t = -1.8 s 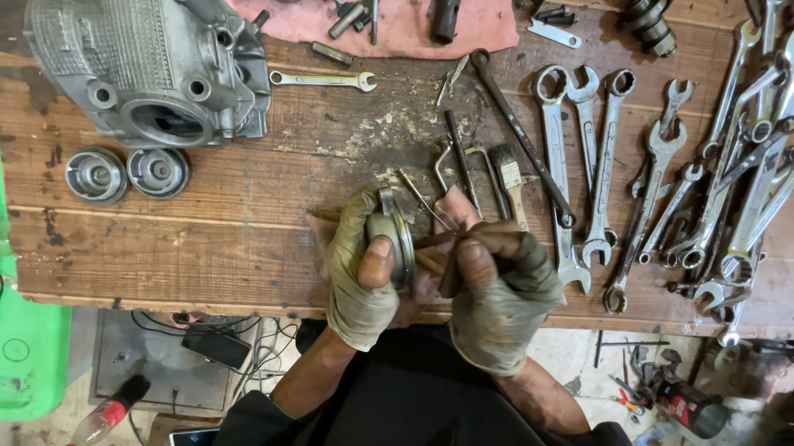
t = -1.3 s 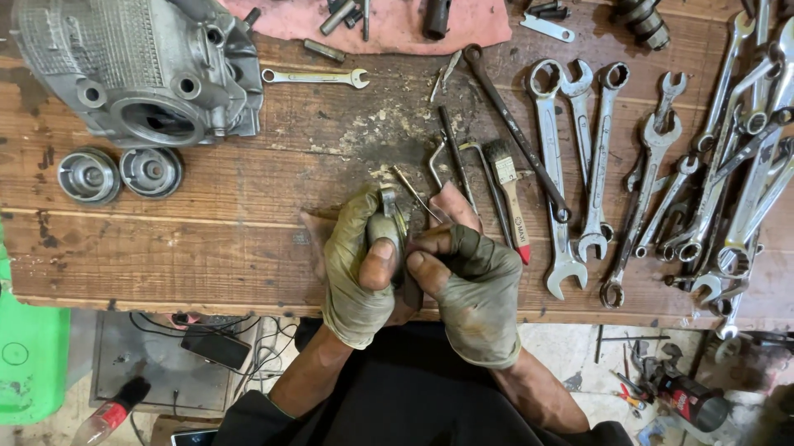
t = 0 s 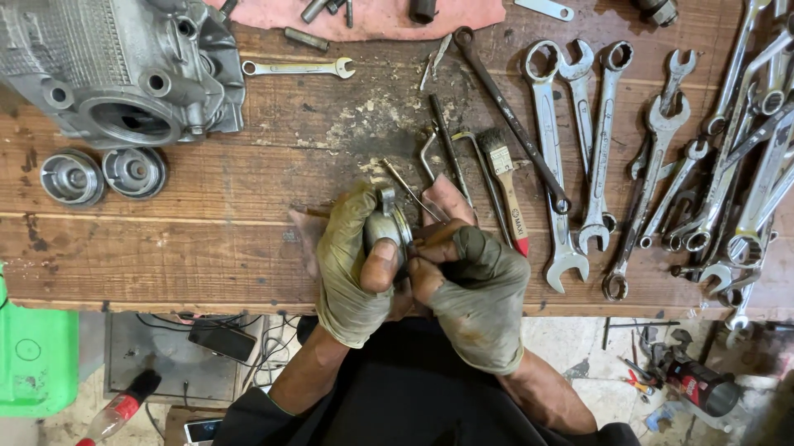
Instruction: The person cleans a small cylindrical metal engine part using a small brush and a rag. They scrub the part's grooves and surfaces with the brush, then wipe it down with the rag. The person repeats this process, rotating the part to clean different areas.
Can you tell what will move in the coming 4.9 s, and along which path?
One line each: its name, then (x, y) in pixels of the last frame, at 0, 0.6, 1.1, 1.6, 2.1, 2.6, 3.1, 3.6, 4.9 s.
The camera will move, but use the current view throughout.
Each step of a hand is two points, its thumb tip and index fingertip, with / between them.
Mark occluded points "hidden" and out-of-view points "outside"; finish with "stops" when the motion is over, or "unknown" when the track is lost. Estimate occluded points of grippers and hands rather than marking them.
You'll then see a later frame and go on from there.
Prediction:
round metal engine cover: (390, 233) (388, 240) (387, 235) (388, 242) (386, 241) (388, 246) (382, 243) (373, 234) (372, 222)
folded dark brown sandpaper piece: (413, 256) (415, 244) (410, 253) (411, 245) (404, 217) (411, 208) (419, 258) (406, 260) (406, 240)
left hand: (379, 239)/(367, 198) (388, 254)/(383, 206) (382, 247)/(379, 204) (383, 250)/(381, 203) (388, 255)/(386, 206) (376, 259)/(381, 206) (373, 250)/(363, 203) (369, 218)/(360, 187) (370, 212)/(356, 185)
right hand: (411, 252)/(417, 263) (407, 216)/(414, 220) (414, 256)/(418, 259) (414, 231)/(412, 241) (416, 218)/(418, 225) (420, 203)/(424, 203) (414, 233)/(422, 238) (405, 249)/(414, 239) (398, 242)/(398, 250)

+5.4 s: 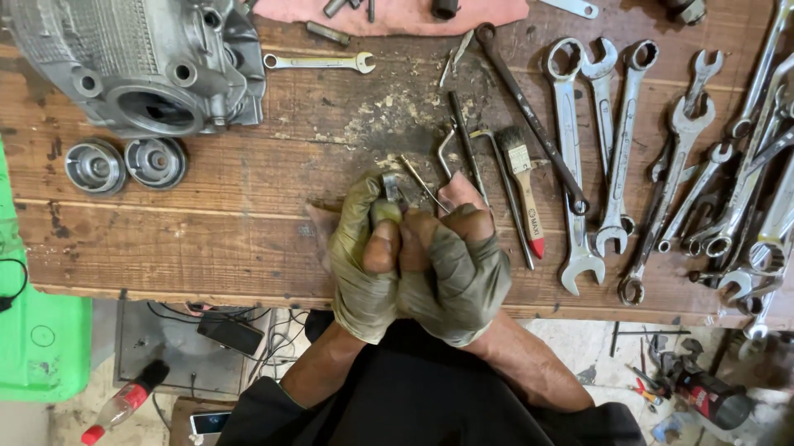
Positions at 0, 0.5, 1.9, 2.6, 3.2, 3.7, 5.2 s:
round metal engine cover: (388, 216) (387, 225) (400, 215) (400, 237) (392, 230) (383, 230) (401, 221)
folded dark brown sandpaper piece: (407, 223) (447, 246) (425, 241) (471, 219) (422, 285) (450, 265) (432, 232)
left hand: (386, 218)/(375, 184) (373, 210)/(380, 185) (395, 232)/(381, 192) (387, 237)/(391, 190) (374, 215)/(384, 215) (386, 235)/(382, 183) (412, 231)/(394, 190)
right hand: (416, 243)/(429, 235) (449, 227)/(454, 228) (430, 244)/(436, 236) (474, 186)/(480, 178) (426, 282)/(426, 286) (458, 259)/(459, 259) (437, 232)/(443, 240)

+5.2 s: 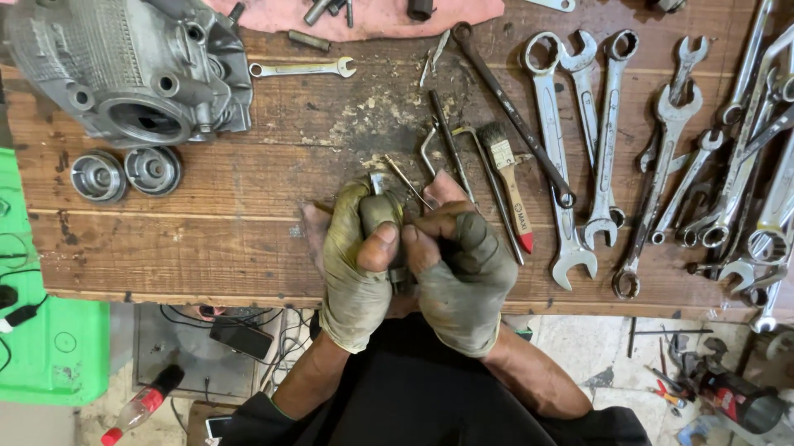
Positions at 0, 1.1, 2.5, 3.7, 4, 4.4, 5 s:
round metal engine cover: (383, 221) (389, 226) (397, 237) (389, 243) (387, 239) (398, 246) (388, 243)
folded dark brown sandpaper piece: (408, 230) (412, 230) (418, 233) (425, 263) (420, 261) (424, 263) (422, 257)
left hand: (393, 230)/(378, 191) (397, 241)/(378, 197) (405, 259)/(381, 210) (387, 243)/(387, 228) (382, 243)/(366, 176) (402, 268)/(370, 174) (382, 271)/(392, 201)
right hand: (413, 230)/(419, 238) (419, 234)/(451, 235) (420, 234)/(424, 229) (434, 266)/(444, 268) (413, 273)/(424, 260) (418, 268)/(424, 277) (409, 243)/(432, 259)

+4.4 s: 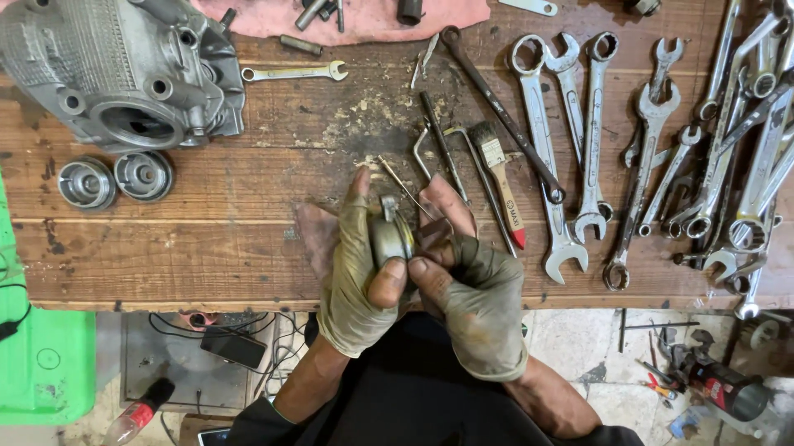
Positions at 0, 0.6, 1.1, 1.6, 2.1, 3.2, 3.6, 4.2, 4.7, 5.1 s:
round metal engine cover: (392, 242) (382, 239) (396, 245) (392, 250) (392, 257) (393, 266) (392, 267) (390, 266) (392, 262) (380, 257)
folded dark brown sandpaper piece: (418, 258) (416, 252) (429, 227) (416, 245) (423, 276) (400, 240) (399, 242) (397, 245) (416, 258) (447, 259)
left hand: (397, 263)/(362, 173) (377, 265)/(384, 198) (422, 314)/(363, 184) (421, 314)/(375, 200) (412, 256)/(381, 205) (400, 247)/(382, 210) (397, 248)/(382, 210) (401, 247)/(385, 211) (410, 261)/(381, 216) (434, 275)/(372, 215)
right hand: (412, 262)/(418, 271) (403, 239)/(425, 254) (418, 228)/(425, 235) (410, 247)/(415, 239) (425, 273)/(421, 261) (396, 254)/(408, 251) (394, 253)/(408, 251) (393, 257)/(406, 254) (411, 246)/(415, 239) (448, 260)/(442, 237)

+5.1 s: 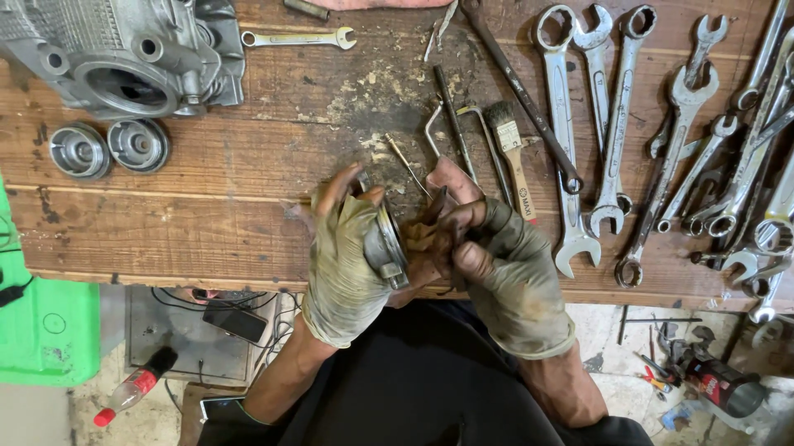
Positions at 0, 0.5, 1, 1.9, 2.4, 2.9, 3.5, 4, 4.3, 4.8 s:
folded dark brown sandpaper piece: (457, 250) (437, 250) (424, 256) (417, 258) (426, 251) (409, 225) (426, 246) (417, 234) (427, 261) (428, 237)
left hand: (440, 264)/(378, 198) (420, 270)/(382, 194) (436, 278)/(378, 184) (435, 282)/(380, 196) (429, 266)/(393, 193) (436, 287)/(387, 194) (433, 280)/(393, 197) (434, 290)/(393, 196) (429, 279)/(397, 196) (436, 290)/(399, 199)
right hand: (457, 252)/(452, 226) (445, 248)/(426, 233) (420, 259)/(431, 255) (426, 258)/(439, 248) (412, 247)/(421, 246) (401, 223)/(411, 228) (403, 244)/(413, 254) (405, 234)/(415, 236) (405, 253)/(418, 259) (405, 236)/(415, 237)

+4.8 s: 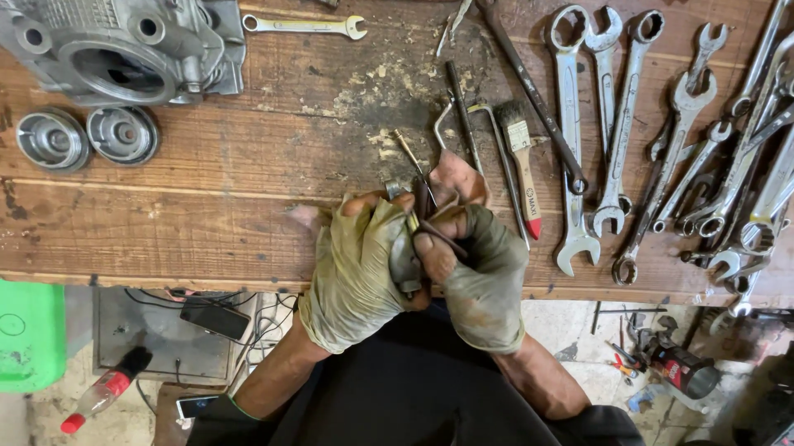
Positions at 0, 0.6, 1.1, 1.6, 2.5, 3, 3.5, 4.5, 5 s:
round metal engine cover: (404, 250) (404, 256) (400, 242) (403, 245) (402, 237) (408, 258) (407, 237) (415, 227) (422, 253)
folded dark brown sandpaper piece: (438, 238) (418, 198) (437, 252) (440, 272) (438, 262) (430, 232) (438, 204) (454, 201) (464, 198)
left hand: (444, 291)/(408, 199) (440, 290)/(383, 202) (423, 263)/(384, 191) (440, 283)/(392, 187) (435, 283)/(377, 171) (446, 298)/(411, 204) (455, 276)/(404, 188) (435, 244)/(422, 168) (458, 292)/(413, 204)
right hand: (414, 237)/(425, 238) (401, 195)/(412, 213) (422, 254)/(432, 255) (416, 268)/(426, 264) (408, 260)/(416, 262) (411, 241)/(421, 247) (427, 210)/(440, 212) unknown

